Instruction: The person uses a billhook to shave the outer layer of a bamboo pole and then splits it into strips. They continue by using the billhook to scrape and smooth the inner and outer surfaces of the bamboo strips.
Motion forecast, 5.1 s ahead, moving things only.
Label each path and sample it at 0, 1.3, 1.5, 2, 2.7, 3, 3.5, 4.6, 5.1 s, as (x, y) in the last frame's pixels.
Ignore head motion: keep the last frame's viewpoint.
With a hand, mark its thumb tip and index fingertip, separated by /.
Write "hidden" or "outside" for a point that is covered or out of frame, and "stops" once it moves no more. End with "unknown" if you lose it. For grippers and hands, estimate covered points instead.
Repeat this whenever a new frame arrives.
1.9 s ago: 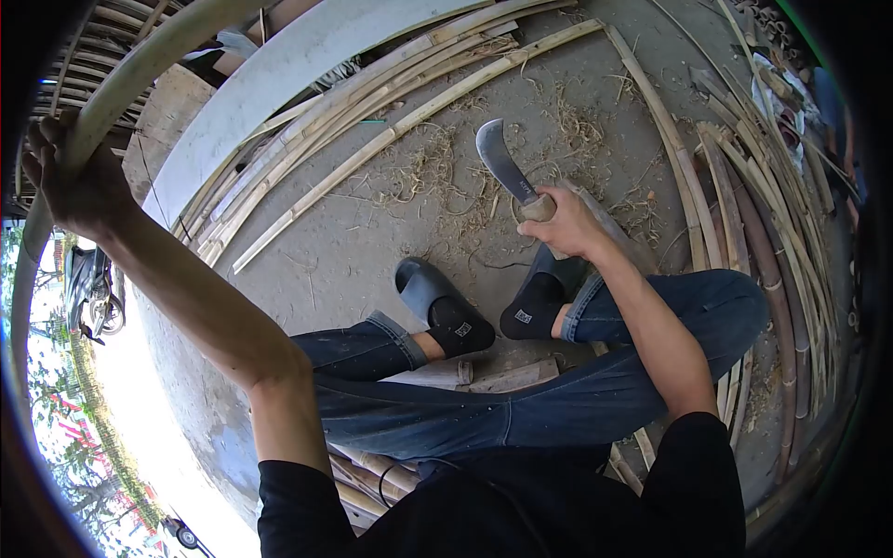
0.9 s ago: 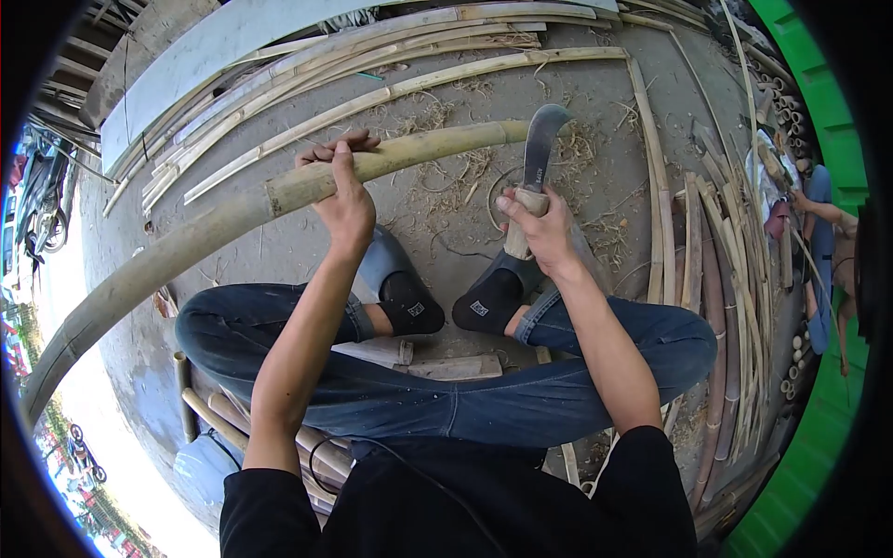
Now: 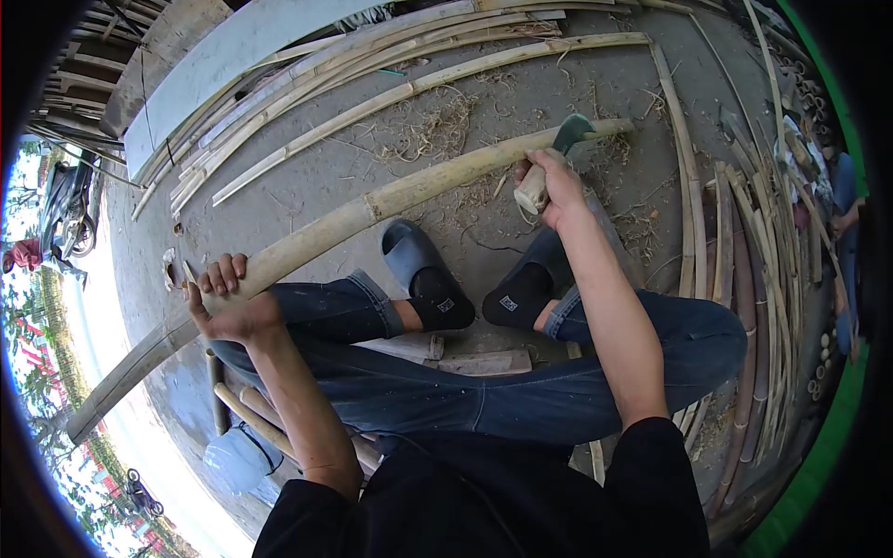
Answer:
billhook with wooden handle: (553, 159) (585, 152) (559, 152) (575, 148) (595, 154) (593, 153) (564, 147) stops
wide greenish bamboo pole: (328, 230) (348, 230) (349, 232) (342, 234) (351, 226) (347, 228) (349, 230) (344, 218) (300, 236)
left hand: (188, 290)/(206, 293) (213, 263)/(223, 278) (213, 271)/(223, 286) (215, 261)/(222, 277) (207, 287)/(214, 291) (204, 287)/(213, 287) (197, 309)/(213, 298) (194, 300)/(209, 293) (138, 336)/(149, 325)
right hand: (528, 148)/(526, 151) (571, 175)/(587, 160) (557, 182)/(569, 165) (565, 176)/(582, 161) (579, 182)/(593, 165) (585, 178)/(597, 161) (576, 173)/(577, 153) (559, 191)/(581, 161) (574, 185)/(584, 175)

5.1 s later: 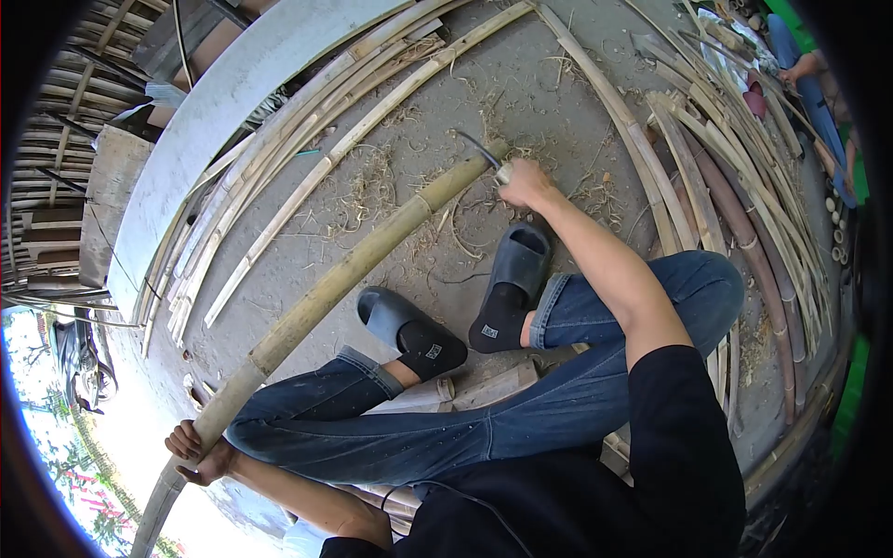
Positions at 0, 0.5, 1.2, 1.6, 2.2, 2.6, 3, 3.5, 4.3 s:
billhook with wooden handle: (491, 159) (523, 154) (539, 151) (539, 151) (539, 151) (534, 144) (551, 161) (484, 179) (602, 125)
wide greenish bamboo pole: (286, 335) (278, 346) (132, 114) (712, 34) (639, 138) stops
long pale split bamboo strip: (335, 155) (335, 155) (335, 155) (335, 155) (335, 155) (335, 155) (329, 182) (386, 240) (339, 281)
right hand: (507, 192)/(516, 176) (533, 183)/(543, 172) (335, 63)/outside (797, 264)/(803, 236) (727, 316)/(746, 297) (537, 158)/(548, 131) (552, 179)/(571, 157) (483, 204)/(486, 178) (595, 138)/(603, 129)

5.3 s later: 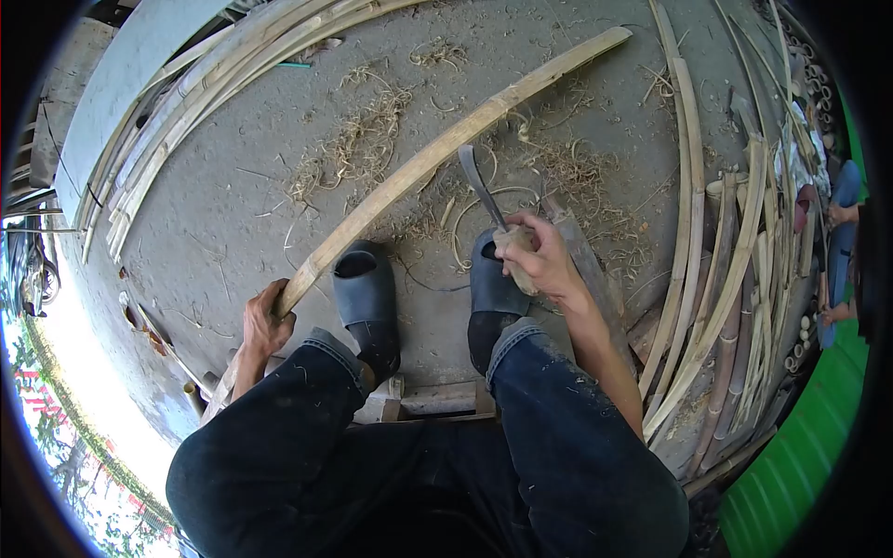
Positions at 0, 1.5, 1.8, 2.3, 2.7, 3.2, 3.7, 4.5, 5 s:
billhook with wooden handle: (498, 220) (468, 149) (502, 128) (443, 142) (507, 112) (548, 119) (416, 238) (552, 129) (472, 161)
long pale split bamboo strip: (324, 257) (336, 224) (358, 223) (339, 188) (364, 220) (334, 247) (338, 266) (334, 246) (311, 272)
left hand: (287, 317)/(287, 285) (327, 254)/(324, 241) (347, 254)/(346, 249) (340, 204)/(335, 200) (357, 250)/(356, 245) (307, 295)/(315, 289) (322, 303)/(329, 298) (313, 289)/(306, 279) (287, 318)/(283, 304)
right hand: (504, 246)/(500, 228) (478, 181)/(489, 168) (502, 165)/(513, 155) (472, 172)/(480, 149) (524, 147)/(532, 137) (556, 156)/(567, 139) (447, 261)/(454, 224) (541, 165)/(562, 146) (486, 199)/(502, 162)

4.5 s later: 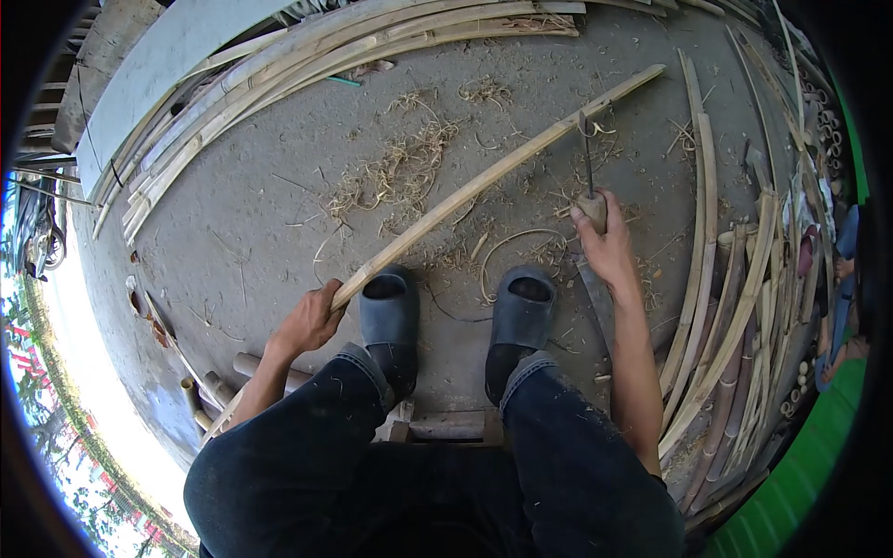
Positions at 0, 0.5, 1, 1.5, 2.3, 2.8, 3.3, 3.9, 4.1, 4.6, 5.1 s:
billhook with wooden handle: (589, 179) (515, 201) (571, 161) (622, 145) (572, 166) (564, 163) (531, 183) (536, 180) (572, 167) (510, 194) (515, 178)
long pale split bamboo strip: (374, 266) (345, 288) (361, 268) (360, 271) (348, 262) (345, 261) (347, 265) (349, 260) (347, 257) (346, 262) (346, 268)
left hand: (344, 305)/(338, 295) (310, 330)/(307, 316) (308, 322)/(304, 308) (308, 324)/(305, 309) (284, 320)/(286, 304) (284, 319)/(285, 305) (288, 318)/(287, 305) (283, 315)/(286, 303) (281, 314)/(285, 303) (286, 318)/(288, 318) (288, 328)/(292, 330)
right hand: (576, 212)/(595, 195) (523, 238)/(540, 205) (570, 197)/(595, 177) (615, 174)/(638, 162) (564, 184)/(577, 185) (547, 190)/(568, 179) (532, 209)/(558, 190) (541, 201)/(565, 186) (557, 182)/(582, 175) (527, 209)/(544, 182) (527, 209)/(546, 189)

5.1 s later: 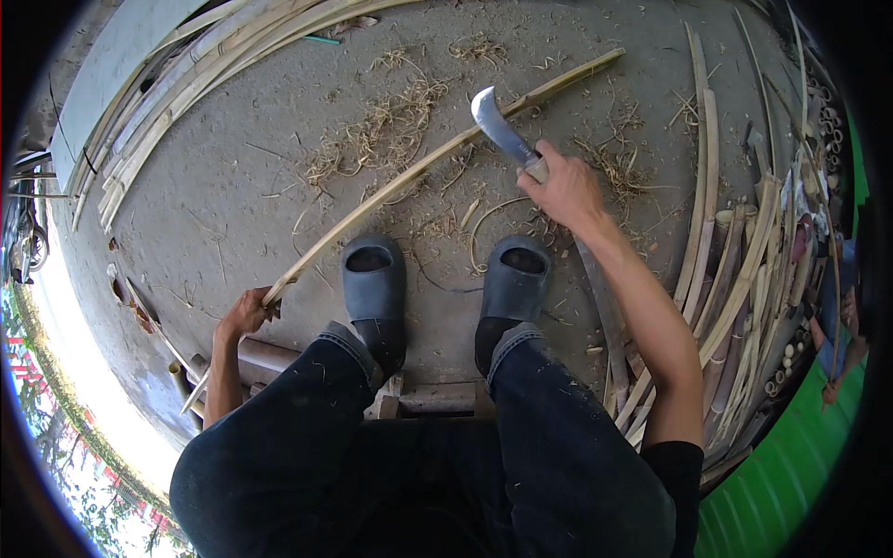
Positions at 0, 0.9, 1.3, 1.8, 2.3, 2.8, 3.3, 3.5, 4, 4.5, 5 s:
billhook with wooden handle: (511, 142) (638, 88) (568, 93) (604, 65) (602, 61) (579, 89) (604, 87) (577, 72) (640, 70) (680, 110) (513, 242)
long pale split bamboo strip: (328, 239) (331, 235) (335, 234) (339, 242) (337, 278) (336, 270) (338, 279) (330, 269) (327, 276) (319, 277) (369, 236)
left hand: (270, 307)/(274, 308) (261, 314)/(266, 316) (276, 313)/(279, 312) (300, 309)/(282, 335) (286, 343)/(262, 358) (284, 337)/(262, 358) (291, 352)/(265, 355) (287, 340)/(264, 353) (278, 352)/(254, 353) (272, 339)/(256, 360) (382, 244)/(355, 269)
right hand: (524, 176)/(544, 154) (628, 117)/(653, 99) (592, 124)/(598, 103) (619, 106)/(627, 84) (627, 103)/(629, 82) (618, 118)/(616, 103) (621, 123)/(628, 102) (608, 111)/(612, 94) (645, 100)/(650, 86) (663, 134)/(679, 134) (501, 274)/(520, 254)

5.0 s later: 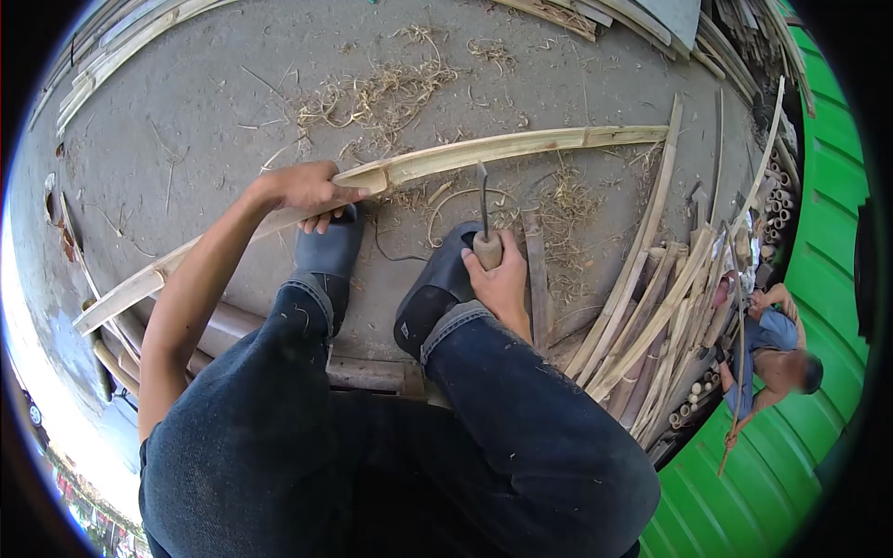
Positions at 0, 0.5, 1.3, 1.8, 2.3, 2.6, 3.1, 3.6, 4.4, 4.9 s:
billhook with wooden handle: (484, 223) (604, 145) (486, 210) (602, 176) (611, 185) (570, 170) (598, 175) (550, 185) (515, 190) (597, 186)
long pale split bamboo strip: (356, 184) (357, 195) (352, 207) (355, 194) (347, 195) (352, 194) (349, 195) (342, 200) (341, 198) (338, 212)
left hand: (369, 194)/(329, 215) (348, 210)/(309, 233) (327, 230)/(299, 241) (316, 218)/(297, 219) (293, 223)/(281, 222) (302, 221)/(291, 218) (303, 222)/(294, 216) (296, 225)/(285, 223) (299, 222)/(288, 219) (283, 233)/(282, 223)
right hand: (468, 250)/(487, 236) (594, 157)/(617, 165) (489, 233)/(511, 216) (603, 193)/(605, 190) (601, 195)/(605, 204) (559, 191)/(571, 193) (583, 181)/(593, 189) (553, 202)/(564, 203) (514, 216)/(531, 209) (577, 198)/(592, 201)

